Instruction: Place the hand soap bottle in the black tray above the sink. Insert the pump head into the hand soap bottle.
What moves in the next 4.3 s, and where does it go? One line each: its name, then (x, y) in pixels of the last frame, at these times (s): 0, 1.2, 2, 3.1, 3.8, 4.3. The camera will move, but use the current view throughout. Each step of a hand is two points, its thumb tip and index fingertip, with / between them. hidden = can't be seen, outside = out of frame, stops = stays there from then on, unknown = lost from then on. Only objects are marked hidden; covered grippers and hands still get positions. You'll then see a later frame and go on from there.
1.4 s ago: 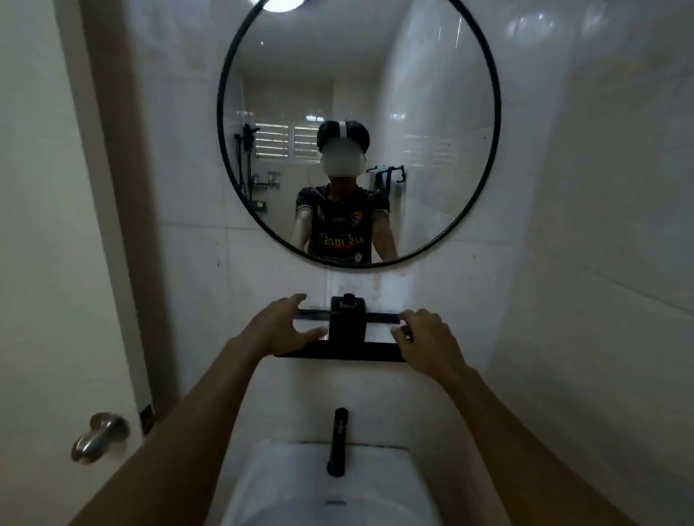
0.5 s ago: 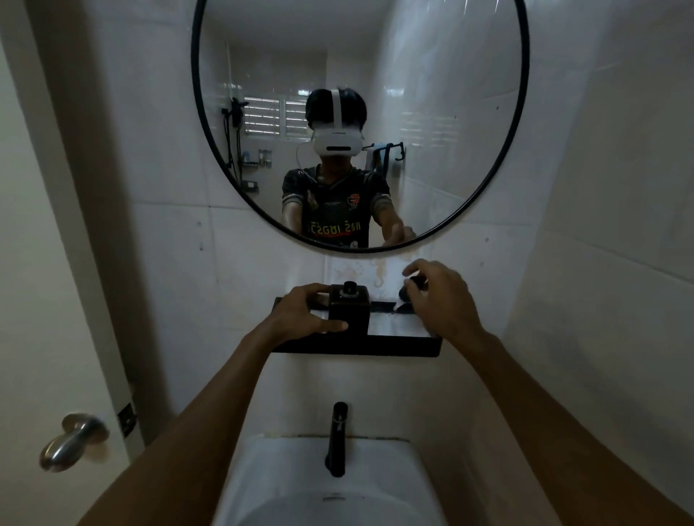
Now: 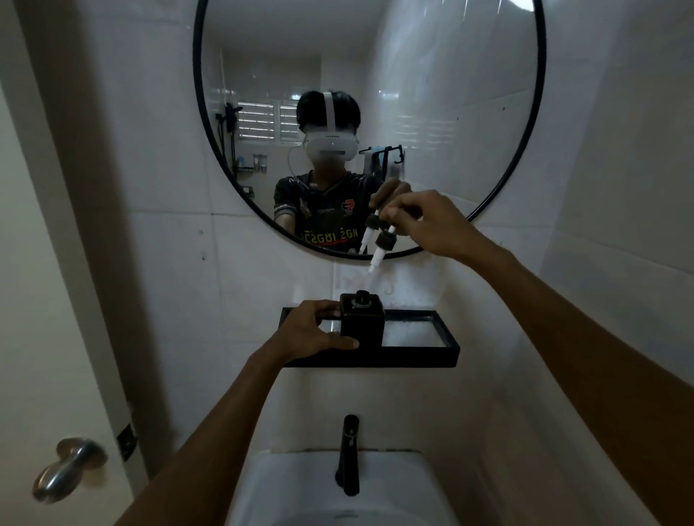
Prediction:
black pump head with white tube: (387, 236) (363, 286) stops
right hand: (389, 211)/(381, 216) (350, 270)/(358, 273) (356, 294)/(355, 274) (362, 297)/(364, 267) (355, 292)/(362, 263) (360, 298)/(361, 272)

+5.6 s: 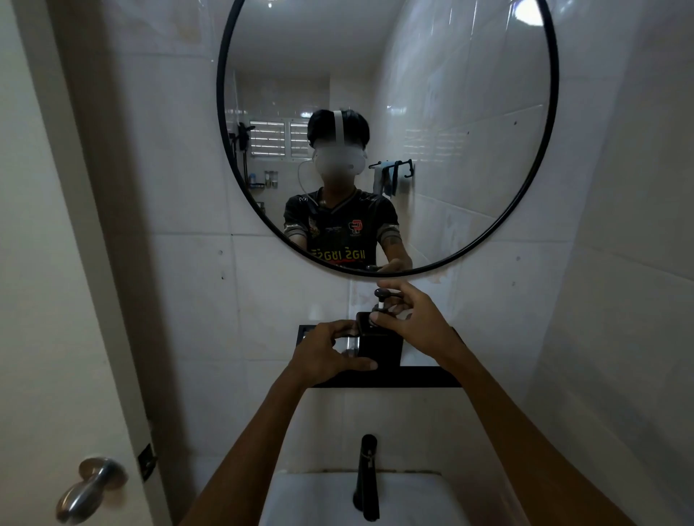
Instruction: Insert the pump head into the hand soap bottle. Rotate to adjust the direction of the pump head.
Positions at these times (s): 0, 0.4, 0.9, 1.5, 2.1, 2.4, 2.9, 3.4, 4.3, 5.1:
left hand: (376, 365)/(360, 325) (374, 365)/(361, 324) (375, 365)/(363, 324) (376, 366)/(366, 326) (379, 364)/(369, 329) (378, 365)/(371, 327) (354, 346)/(354, 323) (379, 361)/(367, 318) (372, 359)/(363, 316) (370, 359)/(364, 317)
right hand: (374, 315)/(378, 286) (378, 315)/(377, 292) (376, 315)/(375, 293) (380, 317)/(373, 297) (372, 319)/(386, 304) (380, 310)/(385, 298) (409, 336)/(400, 319) (405, 342)/(406, 331) (384, 294)/(381, 288) (391, 293)/(375, 289)

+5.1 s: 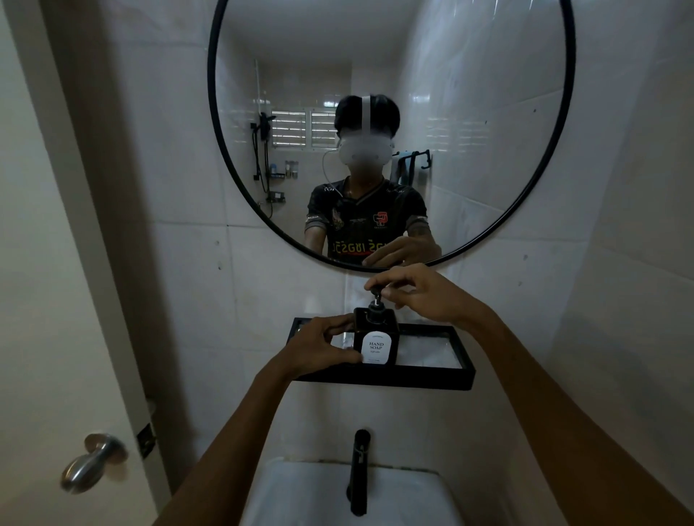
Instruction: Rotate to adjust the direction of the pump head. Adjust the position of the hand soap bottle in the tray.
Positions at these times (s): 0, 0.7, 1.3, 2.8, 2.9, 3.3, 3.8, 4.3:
black hand soap bottle: (375, 338) (375, 338) (375, 339) (374, 338) (375, 337) (394, 334) (438, 339) (445, 341)
black pump head with white tube: (376, 299) (376, 299) (377, 298) (375, 295) (375, 296) (398, 291) (443, 297) (449, 299)
left hand: (360, 356)/(359, 313) (361, 357)/(358, 312) (361, 357)/(356, 312) (363, 337)/(359, 299) (363, 338)/(360, 302) (382, 334)/(385, 310) (430, 339)/(429, 314) (438, 347)/(422, 309)
right hand: (383, 289)/(367, 285) (383, 290)/(369, 284) (383, 292)/(369, 284) (389, 330)/(384, 302) (389, 331)/(384, 302) (407, 327)/(402, 299) (456, 333)/(447, 303) (463, 331)/(455, 305)

